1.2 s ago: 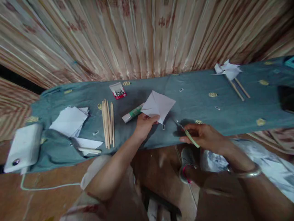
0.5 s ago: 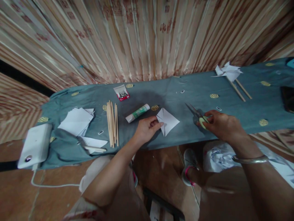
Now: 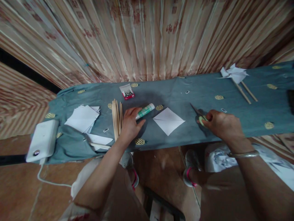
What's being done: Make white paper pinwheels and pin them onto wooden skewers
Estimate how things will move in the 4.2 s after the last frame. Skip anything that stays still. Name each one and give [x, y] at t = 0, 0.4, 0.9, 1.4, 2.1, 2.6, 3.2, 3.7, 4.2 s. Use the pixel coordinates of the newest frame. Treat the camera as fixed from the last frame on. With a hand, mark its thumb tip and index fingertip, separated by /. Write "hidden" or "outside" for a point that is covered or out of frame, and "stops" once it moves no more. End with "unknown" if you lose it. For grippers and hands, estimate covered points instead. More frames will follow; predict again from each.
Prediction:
green and white glue stick: [144, 112] [146, 111] [169, 117] [176, 113] [182, 113] [180, 114] [182, 111] [192, 105] [179, 109]
white glue stick cap: [137, 117] [136, 116] [156, 126] [144, 117] stops
left hand: [143, 119]/[143, 109] [143, 116]/[142, 110] [159, 114]/[164, 122] [152, 117]/[151, 114] [151, 118]/[150, 108] [172, 128]/[167, 111] [171, 121]/[169, 116] [172, 135]/[172, 124] [172, 138]/[173, 126]
right hand: [200, 120]/[208, 120] [201, 118]/[206, 118] [165, 123]/[164, 122] [179, 109]/[177, 116] [182, 110]/[181, 113] [176, 110]/[176, 114] [176, 116]/[173, 113] [184, 108]/[184, 114] [170, 117]/[175, 118]

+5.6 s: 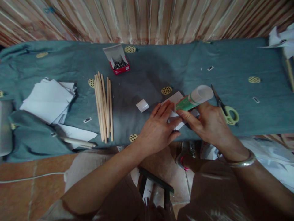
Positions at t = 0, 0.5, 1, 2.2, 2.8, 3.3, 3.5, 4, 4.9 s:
green and white glue stick: [193, 100] [195, 100] [193, 98] [192, 98] [189, 97] [211, 90] [230, 84] [223, 90] [192, 104]
white glue stick cap: [142, 106] [142, 106] [142, 106] [142, 106] [142, 106] [142, 106] [142, 106] [142, 106] [161, 114]
left hand: [178, 133]/[182, 119] [178, 133]/[183, 119] [179, 133]/[183, 119] [179, 133]/[182, 118] [178, 133]/[182, 119] [178, 132]/[181, 119] [180, 133]/[183, 118] [146, 109]/[144, 100] [167, 120]/[166, 107]
right hand: [180, 111]/[183, 110] [181, 112]/[185, 112] [180, 109]/[184, 107] [180, 109]/[182, 107] [178, 109]/[181, 104] [192, 99]/[193, 104] [219, 84]/[213, 93] [214, 89]/[212, 92] [192, 104]/[185, 106]

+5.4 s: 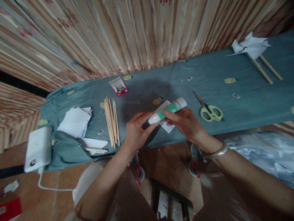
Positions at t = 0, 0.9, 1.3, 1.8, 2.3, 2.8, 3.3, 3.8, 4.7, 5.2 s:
green and white glue stick: [169, 110] [142, 113] stops
white glue stick cap: [153, 119] [132, 120] stops
left hand: [158, 123]/[155, 115] [143, 120]/[137, 109] [164, 128]/[167, 124] [166, 128]/[168, 126] [168, 134]/[171, 130] [168, 133]/[172, 129] [169, 133]/[173, 132] [167, 133]/[172, 130] [167, 130]/[171, 131] [167, 130]/[171, 131]
right hand: [162, 112]/[162, 115] [184, 119]/[177, 117] [182, 125]/[175, 121] [181, 127]/[175, 123] [174, 129]/[172, 130] [173, 126]/[172, 128] [173, 126]/[171, 124] [174, 126]/[172, 129] [174, 126]/[172, 124] [179, 124]/[172, 122]

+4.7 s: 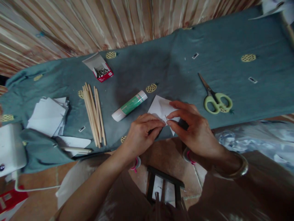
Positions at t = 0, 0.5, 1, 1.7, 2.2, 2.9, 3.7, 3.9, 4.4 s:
left hand: [162, 127]/[167, 127] [162, 126]/[167, 127] [162, 126]/[167, 127] [162, 128]/[165, 124] [156, 126]/[161, 122] [155, 123]/[160, 119] [157, 119]/[160, 117] [157, 118]/[158, 115] [156, 119]/[159, 118]
right hand: [170, 121]/[167, 119] [177, 119]/[168, 116] [173, 123]/[164, 121] [174, 121]/[164, 119] [183, 116]/[173, 106] [180, 120]/[171, 112] [179, 121]/[170, 116] stops

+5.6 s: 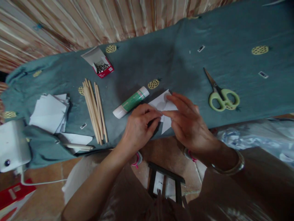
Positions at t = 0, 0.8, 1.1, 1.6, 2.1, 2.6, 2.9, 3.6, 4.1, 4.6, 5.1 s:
white paper square with diagonal cuts: [164, 111] [165, 112] [165, 114] [164, 114] [165, 115] [166, 118] [167, 119] [166, 118] stops
left hand: [158, 118]/[163, 115] [159, 120]/[163, 116] [159, 122]/[163, 118] [170, 132]/[170, 125] [166, 132]/[164, 130] [162, 134]/[161, 134] [162, 135]/[161, 134] [161, 134]/[161, 132] [165, 138]/[169, 130] stops
right hand: [174, 120]/[162, 116] [184, 112]/[173, 102] [184, 115]/[173, 106] [185, 120]/[175, 113] [181, 130]/[174, 119] [182, 134]/[176, 131] [184, 138]/[176, 129] [182, 132]/[174, 130] [173, 125]/[171, 128] [172, 122]/[171, 126] [171, 121]/[171, 126]

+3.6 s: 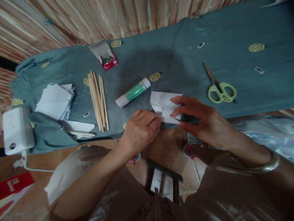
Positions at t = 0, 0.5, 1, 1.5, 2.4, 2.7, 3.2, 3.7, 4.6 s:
left hand: [160, 123]/[160, 122] [164, 126]/[168, 119] [164, 126]/[168, 122] [165, 126]/[168, 122] [166, 125]/[168, 121] [165, 125]/[168, 121] [166, 125]/[167, 122] [166, 125]/[168, 122] [166, 124]/[164, 126]
right hand: [180, 121]/[172, 119] [172, 115]/[170, 117] [171, 112]/[170, 116] [170, 111]/[169, 115] [168, 112]/[169, 113] [168, 112]/[168, 112] [173, 114]/[165, 113] [174, 117]/[164, 113] [165, 118]/[155, 115]

